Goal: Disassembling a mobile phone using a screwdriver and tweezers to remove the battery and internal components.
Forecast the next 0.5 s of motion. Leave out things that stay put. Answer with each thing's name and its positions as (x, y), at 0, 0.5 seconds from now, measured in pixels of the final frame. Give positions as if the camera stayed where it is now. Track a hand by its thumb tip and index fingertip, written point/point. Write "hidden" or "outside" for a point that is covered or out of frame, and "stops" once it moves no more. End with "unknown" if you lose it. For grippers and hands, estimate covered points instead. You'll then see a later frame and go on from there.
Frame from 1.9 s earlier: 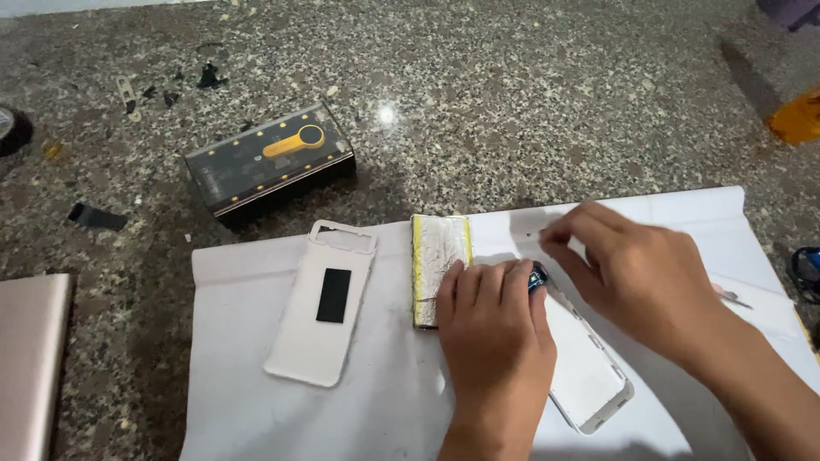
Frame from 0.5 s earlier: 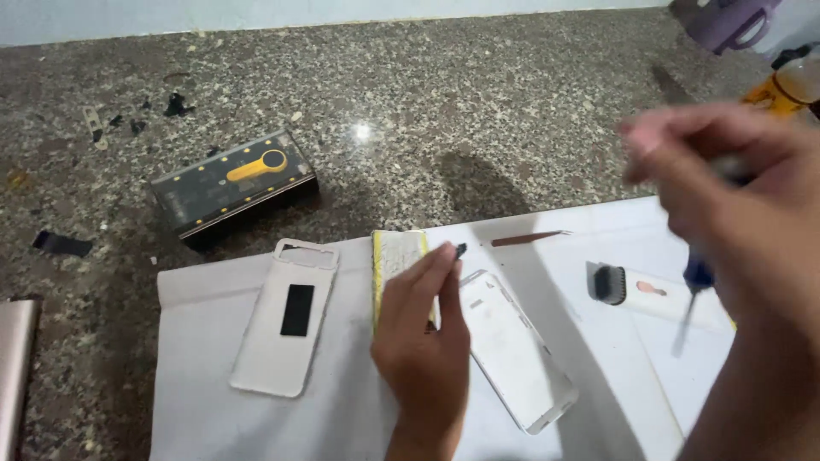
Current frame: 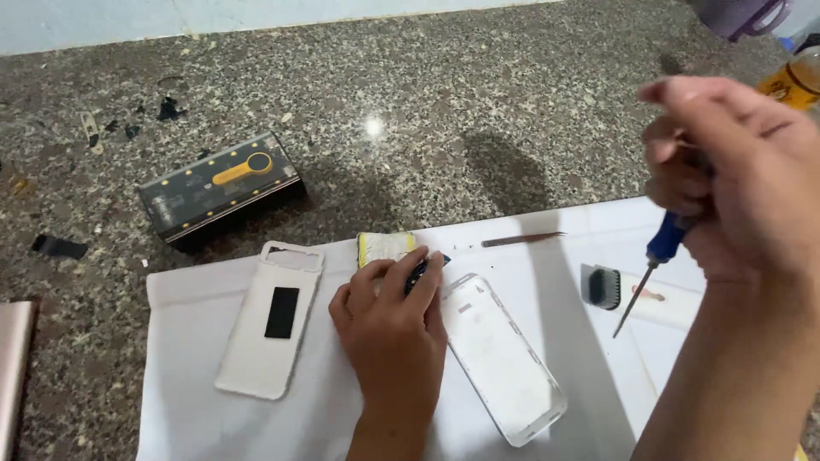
blue-handled screwdriver: (657, 254) (597, 258)
small blue circuit board: (423, 271) (441, 273)
right hand: (669, 84)/(654, 101) (525, 152)/(523, 167)

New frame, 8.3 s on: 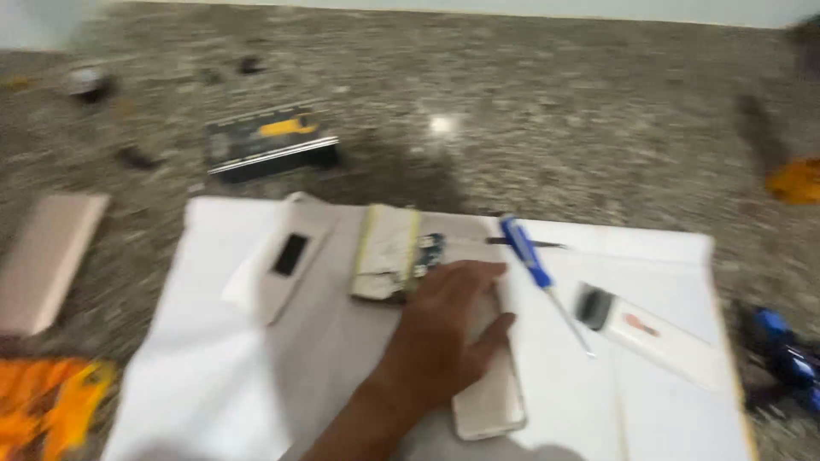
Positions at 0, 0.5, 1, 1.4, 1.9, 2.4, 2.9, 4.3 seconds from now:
white cleaning brush: (647, 336) (647, 336) (647, 336) (647, 336) (656, 325) (510, 269) (501, 261) (466, 279)
white plastic housing tray: (488, 365) (493, 364) (486, 365) (486, 370) (488, 370) (495, 368) (507, 366) (489, 383)
left hand: (513, 318)/(509, 270) (468, 313)/(503, 266) (461, 316)/(503, 265) (458, 323)/(501, 269) (460, 328)/(498, 262) (458, 324)/(487, 247) (470, 316)/(492, 258) (455, 317)/(483, 250)

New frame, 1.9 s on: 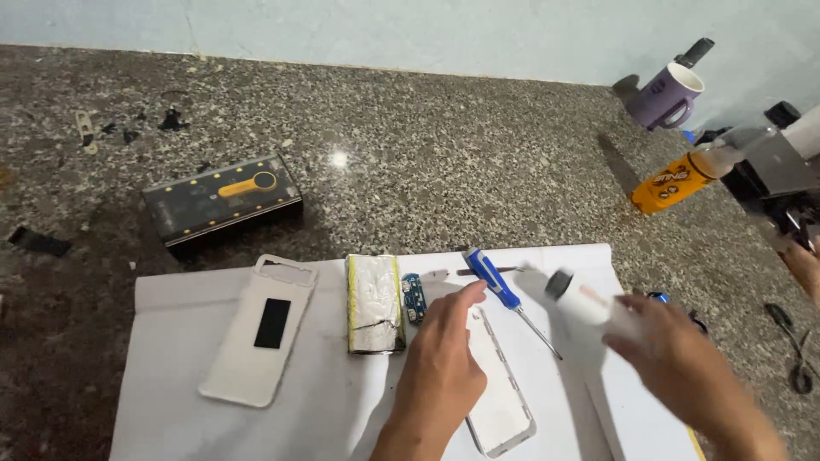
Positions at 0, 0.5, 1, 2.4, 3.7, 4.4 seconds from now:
white cleaning brush: (602, 312) (524, 291) (523, 285) (505, 306) (579, 306) (533, 268)
white plastic housing tray: (493, 383) (501, 379) (504, 375) (501, 394) (503, 386) (482, 347)
left hand: (456, 352)/(483, 285) (455, 348)/(470, 273) (459, 339)/(471, 282) (453, 342)/(468, 277) (483, 344)/(496, 317) (380, 301)/(443, 248)
right hand: (610, 343)/(619, 303) (527, 321)/(521, 276) (508, 308)/(509, 283) (502, 342)/(485, 324) (562, 335)/(567, 292) (517, 308)/(531, 262)

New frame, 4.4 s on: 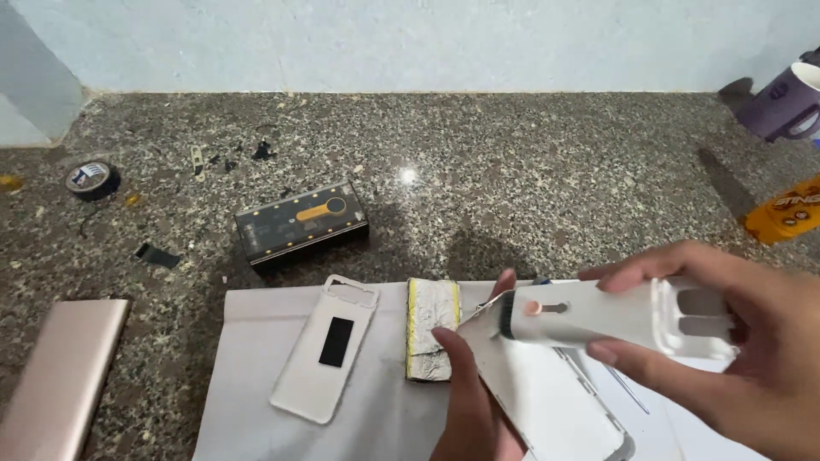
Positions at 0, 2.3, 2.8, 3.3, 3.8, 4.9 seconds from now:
white cleaning brush: (609, 318) (494, 336) (515, 301) (493, 334) (509, 337) (493, 327)
white plastic housing tray: (548, 391) hidden hidden (426, 322) (423, 338) (453, 364)
right hand: (590, 353)/(609, 302) (496, 363)/(487, 283) (496, 348)/(506, 283) (501, 369)/(483, 300) (493, 372)/(495, 313) (479, 374)/(479, 295)

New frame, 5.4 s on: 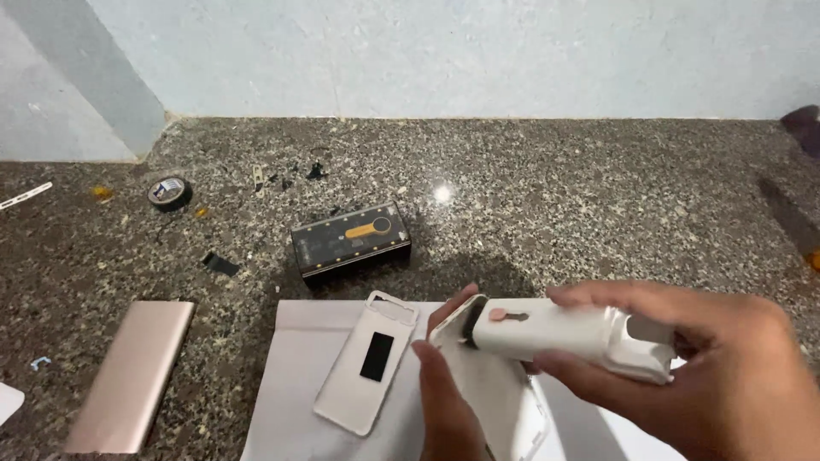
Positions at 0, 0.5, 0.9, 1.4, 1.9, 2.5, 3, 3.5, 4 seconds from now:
white cleaning brush: (564, 336) (557, 350) (544, 402) (558, 363) (551, 336) (583, 343) (601, 372) (592, 354) (592, 452)
white plastic housing tray: (495, 384) (509, 397) (458, 366) (463, 368) (490, 382) (507, 392) (496, 386) (517, 398) (493, 381)
left hand: (420, 342)/(473, 294) (431, 346)/(482, 296) (386, 341)/(439, 287) (390, 343)/(436, 285) (428, 341)/(466, 291) (441, 349)/(489, 295) (427, 347)/(476, 294) (451, 343)/(505, 298) (419, 337)/(484, 292)
right hand: (543, 374)/(554, 304) (553, 388)/(557, 309) (533, 448)/(523, 377) (535, 393)/(546, 337) (526, 374)/(542, 310) (569, 386)/(574, 322) (593, 416)/(592, 381) (590, 385)/(593, 379) outside

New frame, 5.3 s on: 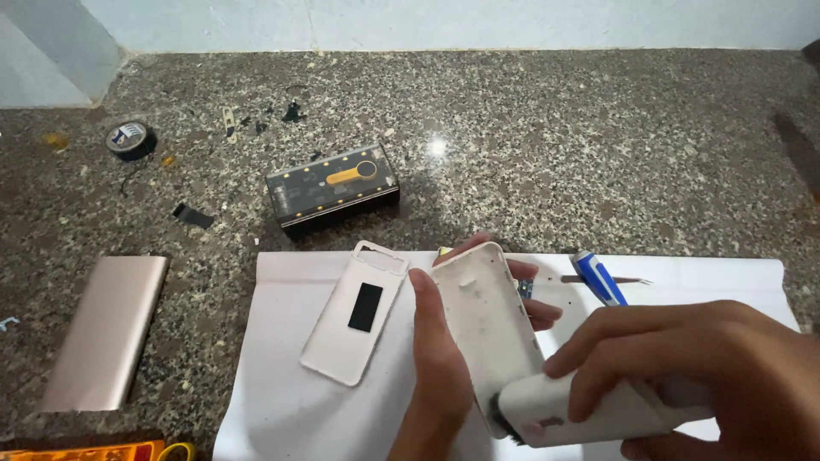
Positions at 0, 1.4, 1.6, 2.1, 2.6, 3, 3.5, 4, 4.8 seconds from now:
white cleaning brush: (589, 410) (658, 211) (662, 216) stops
white plastic housing tray: (491, 336) (564, 350) (581, 358) (584, 337) (580, 329) (573, 346) (582, 374) stops
left hand: (417, 274)/(490, 242) (561, 313)/(533, 274) (579, 315)/(542, 275) (514, 284)/(497, 255) (497, 297)/(507, 264) (495, 288)/(508, 266) (500, 296)/(517, 276) (524, 299)/(521, 280) (559, 324)/(556, 306)
right hand: (601, 433)/(581, 413) (653, 228)/(690, 229) (660, 232)/(691, 230) (580, 269)/(581, 253) (584, 265)/(576, 252) (571, 271)/(559, 260) (556, 275)/(555, 268) (577, 260)/(573, 251) (634, 244)/(626, 236)

